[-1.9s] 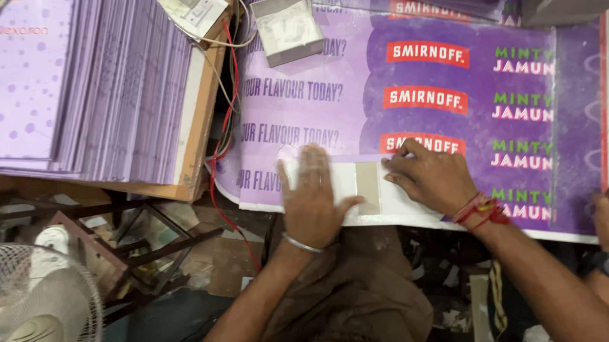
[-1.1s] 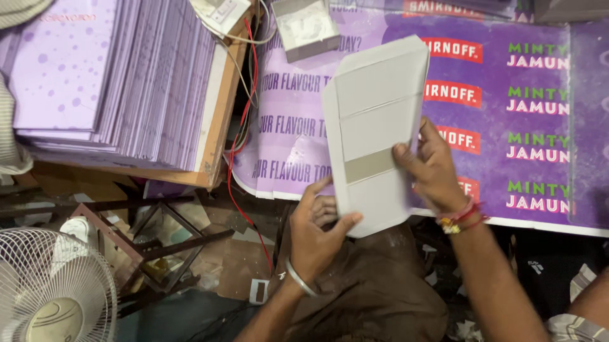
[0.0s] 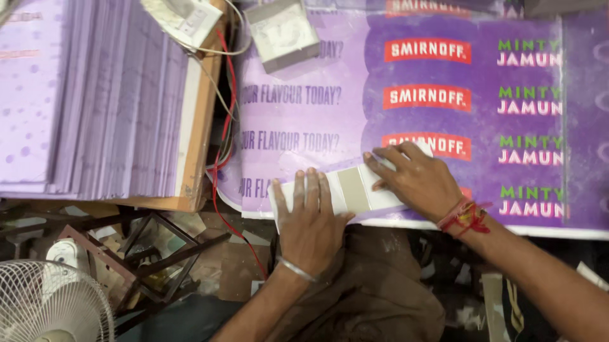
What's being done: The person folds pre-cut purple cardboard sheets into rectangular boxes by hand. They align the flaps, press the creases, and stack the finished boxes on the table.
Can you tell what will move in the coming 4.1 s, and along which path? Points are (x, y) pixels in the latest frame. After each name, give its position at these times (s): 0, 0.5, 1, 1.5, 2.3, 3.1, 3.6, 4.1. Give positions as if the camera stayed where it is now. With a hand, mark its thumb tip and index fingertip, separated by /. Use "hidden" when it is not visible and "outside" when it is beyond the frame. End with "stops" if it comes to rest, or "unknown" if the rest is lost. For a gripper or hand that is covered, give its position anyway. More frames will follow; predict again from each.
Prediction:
purple-edged white box sheet with one grey strip: (353, 188) (355, 187) (366, 168) (354, 166) (353, 169) (357, 181) stops
left hand: (353, 208)/(320, 171) (362, 208)/(307, 169) (326, 210)/(315, 201) (340, 182)/(331, 189) (341, 201)/(335, 209) (324, 170)/(311, 131) (326, 176)/(306, 126) (325, 175)/(305, 126)
right hand: (374, 186)/(368, 156) (377, 186)/(371, 157) (385, 179)/(401, 150) (360, 182)/(355, 142) (358, 183)/(354, 143) (377, 161)/(376, 142) (370, 146)/(369, 111) (371, 142)/(372, 107)

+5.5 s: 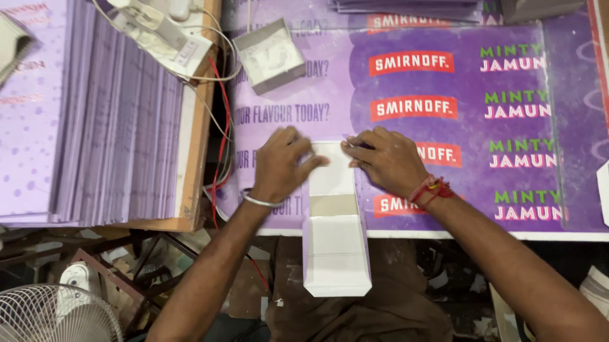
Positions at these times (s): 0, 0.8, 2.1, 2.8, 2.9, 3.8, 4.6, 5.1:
purple-edged white box sheet with one grey strip: (335, 211) (314, 203) (376, 210) (359, 208) stops
left hand: (332, 165)/(317, 141) (278, 209)/(266, 193) (335, 241)/(321, 224) (321, 161)/(308, 134) (323, 161)/(307, 138) (325, 163)/(311, 146) (326, 159)/(310, 130) (325, 158)/(317, 122)
right hand: (351, 163)/(345, 148) (352, 161)/(355, 147) (379, 159)/(382, 160) (379, 155)/(376, 141) (381, 157)/(378, 143) (379, 160)/(378, 134) (379, 156)/(379, 125) (378, 152)/(375, 122)

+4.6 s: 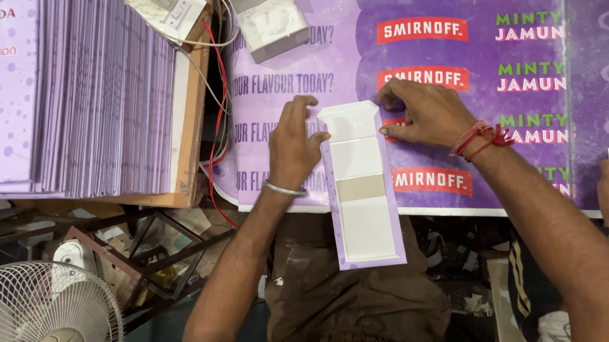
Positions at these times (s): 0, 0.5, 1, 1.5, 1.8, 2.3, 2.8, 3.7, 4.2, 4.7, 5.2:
purple-edged white box sheet with one grey strip: (361, 185) (360, 185) (365, 193) (366, 198) (366, 201) (365, 196) (367, 203) (362, 211) (382, 222) hidden hidden
left hand: (329, 135)/(313, 103) (327, 135)/(321, 95) (330, 139)/(318, 95) (328, 144)/(327, 122) (333, 143)/(332, 129) (370, 172)/(346, 109) (337, 179)/(310, 139) (344, 204)/(330, 154) (349, 201)/(346, 169) (345, 157)/(341, 152) (348, 161)/(346, 157)
right hand: (384, 134)/(385, 101) (383, 130)/(381, 98) (387, 137)/(376, 95) (385, 139)/(369, 115) (382, 135)/(367, 123) (382, 131)/(367, 119) (394, 129)/(398, 96) (369, 202)/(402, 163) (381, 247)/(384, 230) outside (398, 132)/(416, 104)

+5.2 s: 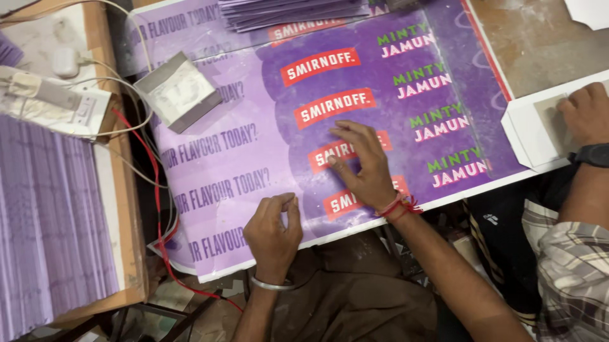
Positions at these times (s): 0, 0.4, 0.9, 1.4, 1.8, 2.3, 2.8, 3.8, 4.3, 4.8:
purple-edged white box sheet with two grey panels: (561, 123) (561, 123) (561, 123) (561, 123) (561, 123) (561, 123) (561, 123) (339, 239) (301, 241) (304, 217)
left hand: (294, 199)/(290, 196) (297, 201)/(294, 199) (301, 201)/(298, 199) (301, 202)/(298, 200) (289, 202)/(271, 186) (295, 200)/(288, 193) (283, 201)/(270, 193) (304, 227)/(270, 186) (279, 215)/(282, 178) (265, 213)/(262, 193)
right hand: (329, 159)/(334, 130) (323, 160)/(325, 136) (322, 166)/(322, 141) (316, 171)/(314, 147) (323, 221)/(315, 219) (333, 242)/(328, 239) (335, 237)/(330, 236) (350, 290)/(335, 274) (325, 217)/(310, 169) (337, 195)/(336, 165)

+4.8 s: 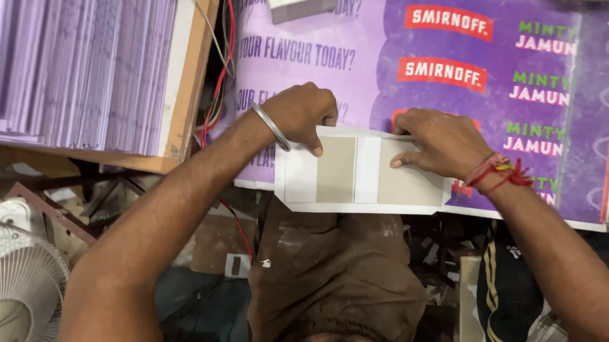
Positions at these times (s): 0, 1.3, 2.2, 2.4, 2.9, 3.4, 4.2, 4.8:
purple-edged white box sheet with two grey panels: (364, 171) (361, 185) (351, 180) (349, 179) (397, 164) (367, 155) (361, 170) (362, 170)
left hand: (314, 152)/(320, 131) (381, 211)/(332, 148) (351, 246)/(342, 241) (350, 247)/(324, 219) (329, 200)/(324, 174) (317, 148)/(329, 118) (362, 185)/(329, 144) (418, 198)/(381, 143)
right hand: (394, 166)/(405, 136) (390, 171)/(388, 155) (385, 188)/(399, 163) (393, 194)/(399, 184) (435, 191)/(470, 158) (395, 167)/(394, 119) (397, 167)/(391, 149) (398, 171)/(399, 156)

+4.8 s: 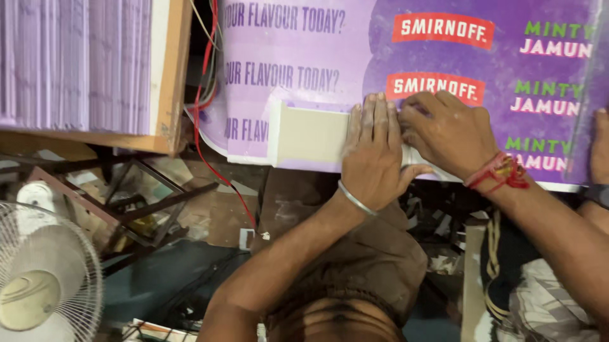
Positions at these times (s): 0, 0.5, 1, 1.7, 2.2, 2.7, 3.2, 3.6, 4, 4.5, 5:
purple-edged white box sheet with two grey panels: (366, 141) (380, 107) (378, 112) (377, 107) (380, 113) (380, 110) (374, 109) (375, 108) (378, 113) (377, 106) (368, 114)
left hand: (426, 169)/(386, 110) (347, 132)/(344, 107) (348, 115)/(348, 77) (364, 44)/outside (360, 86)/(361, 40) (365, 58)/outside (360, 56)/outside (360, 54)/outside (364, 55)/outside (358, 52)/outside (354, 48)/(351, 23)
right hand: (407, 140)/(407, 123) (402, 137)/(408, 127) (404, 120)/(418, 78) (411, 84)/(432, 35) (410, 88)/(424, 42) (410, 83)/(435, 32) (408, 83)/(434, 29) (409, 83)/(434, 29) (412, 84)/(438, 31) (404, 78)/(436, 24) (402, 88)/(434, 1)

